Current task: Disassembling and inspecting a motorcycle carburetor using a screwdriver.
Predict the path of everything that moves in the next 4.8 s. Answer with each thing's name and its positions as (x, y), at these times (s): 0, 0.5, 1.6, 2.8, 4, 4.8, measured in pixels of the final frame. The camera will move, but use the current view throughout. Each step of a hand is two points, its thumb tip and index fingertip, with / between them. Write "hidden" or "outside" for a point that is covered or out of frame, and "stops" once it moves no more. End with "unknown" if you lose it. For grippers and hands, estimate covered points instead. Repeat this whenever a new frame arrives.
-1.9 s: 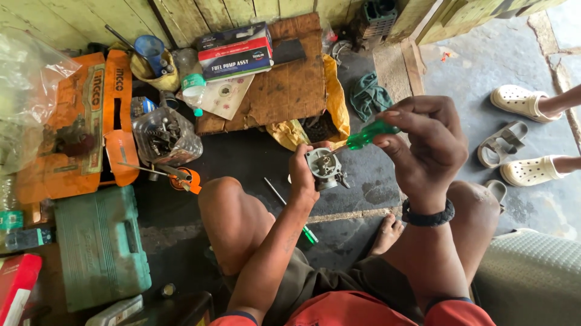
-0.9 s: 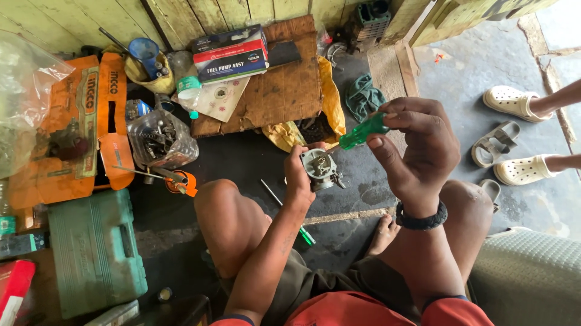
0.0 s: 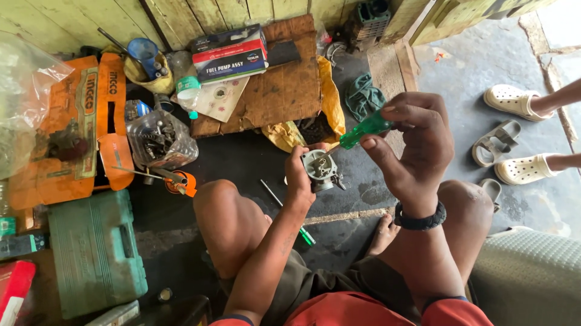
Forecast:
metal carburetor body: (320, 169) (320, 170) (325, 165) (338, 167) (328, 161) (310, 151)
large green-handled screwdriver: (349, 140) (348, 142) (373, 132) (369, 134) (384, 128) (387, 131)
left hand: (304, 149)/(322, 147) (303, 149)/(322, 147) (310, 141)/(328, 138) (326, 143)/(344, 144) (309, 137)/(324, 136) (293, 123)/(304, 125)
right hand: (367, 139)/(389, 115) (371, 138)/(384, 122) (394, 124)/(409, 97) (378, 138)/(407, 100) (410, 121)/(452, 106) (409, 124)/(428, 116)

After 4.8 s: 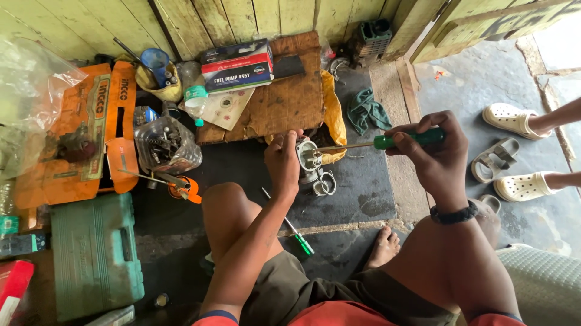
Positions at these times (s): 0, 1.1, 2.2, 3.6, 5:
right hand: (402, 136)/(420, 129) (411, 137)/(412, 133) stops

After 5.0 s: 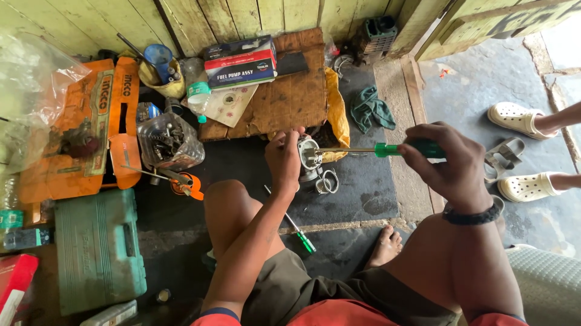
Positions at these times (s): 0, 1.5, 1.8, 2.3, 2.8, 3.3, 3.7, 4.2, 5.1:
large green-handled screwdriver: (382, 150) (380, 147) (379, 143) stops
right hand: (403, 144)/(411, 133) (404, 151)/(410, 142) (404, 150)/(418, 132) (394, 138)/(418, 122) (415, 137)/(421, 109) (419, 135)/(425, 103) (412, 135)/(418, 115) (414, 135)/(421, 116) (401, 137)/(421, 113)

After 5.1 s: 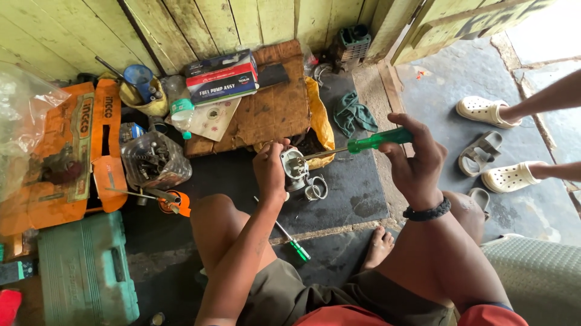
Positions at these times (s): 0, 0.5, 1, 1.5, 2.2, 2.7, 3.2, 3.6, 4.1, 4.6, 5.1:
right hand: (378, 140)/(395, 116) (387, 137)/(395, 105) (386, 136)/(398, 111) (389, 137)/(397, 114) (395, 144)/(401, 114) (402, 137)/(403, 107) (391, 135)/(401, 119) (388, 140)/(401, 117) (396, 140)/(401, 111) (386, 142)/(399, 122) (390, 153)/(404, 129)

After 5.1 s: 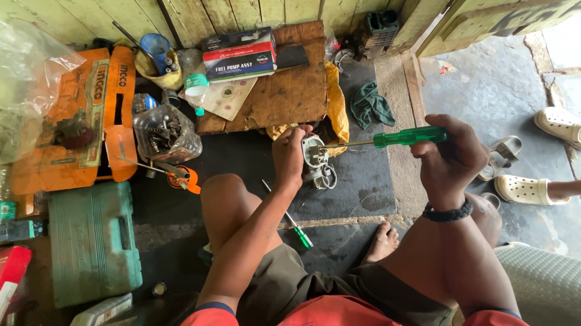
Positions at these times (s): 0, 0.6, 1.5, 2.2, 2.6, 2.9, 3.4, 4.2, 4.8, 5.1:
large green-handled screwdriver: (380, 140) (377, 140) (381, 146) (384, 143) (379, 141) (380, 141) (379, 142) (379, 136) (405, 133) (396, 136)
right hand: (416, 147)/(433, 124) (422, 137)/(430, 120) (424, 154)/(440, 144) (421, 153)/(442, 125) (426, 146)/(438, 129) (420, 140)/(435, 121) (409, 152)/(429, 121) (410, 134)/(431, 105) (423, 129)/(485, 111) (412, 132)/(471, 115)

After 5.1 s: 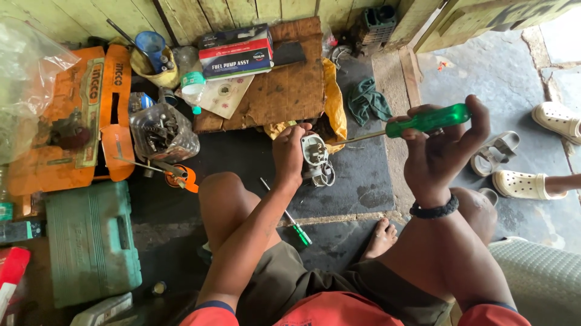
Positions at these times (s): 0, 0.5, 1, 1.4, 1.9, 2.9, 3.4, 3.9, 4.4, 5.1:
large green-handled screwdriver: (393, 130) (383, 134) stops
right hand: (409, 127)/(468, 109) (392, 135)/(450, 110) (393, 135)/(450, 109) (390, 136)/(449, 109) (389, 138)/(444, 113) (417, 137)/(446, 107) (430, 131)/(445, 110) (424, 142)/(442, 109) (433, 127)/(446, 96) (437, 132)/(440, 104)

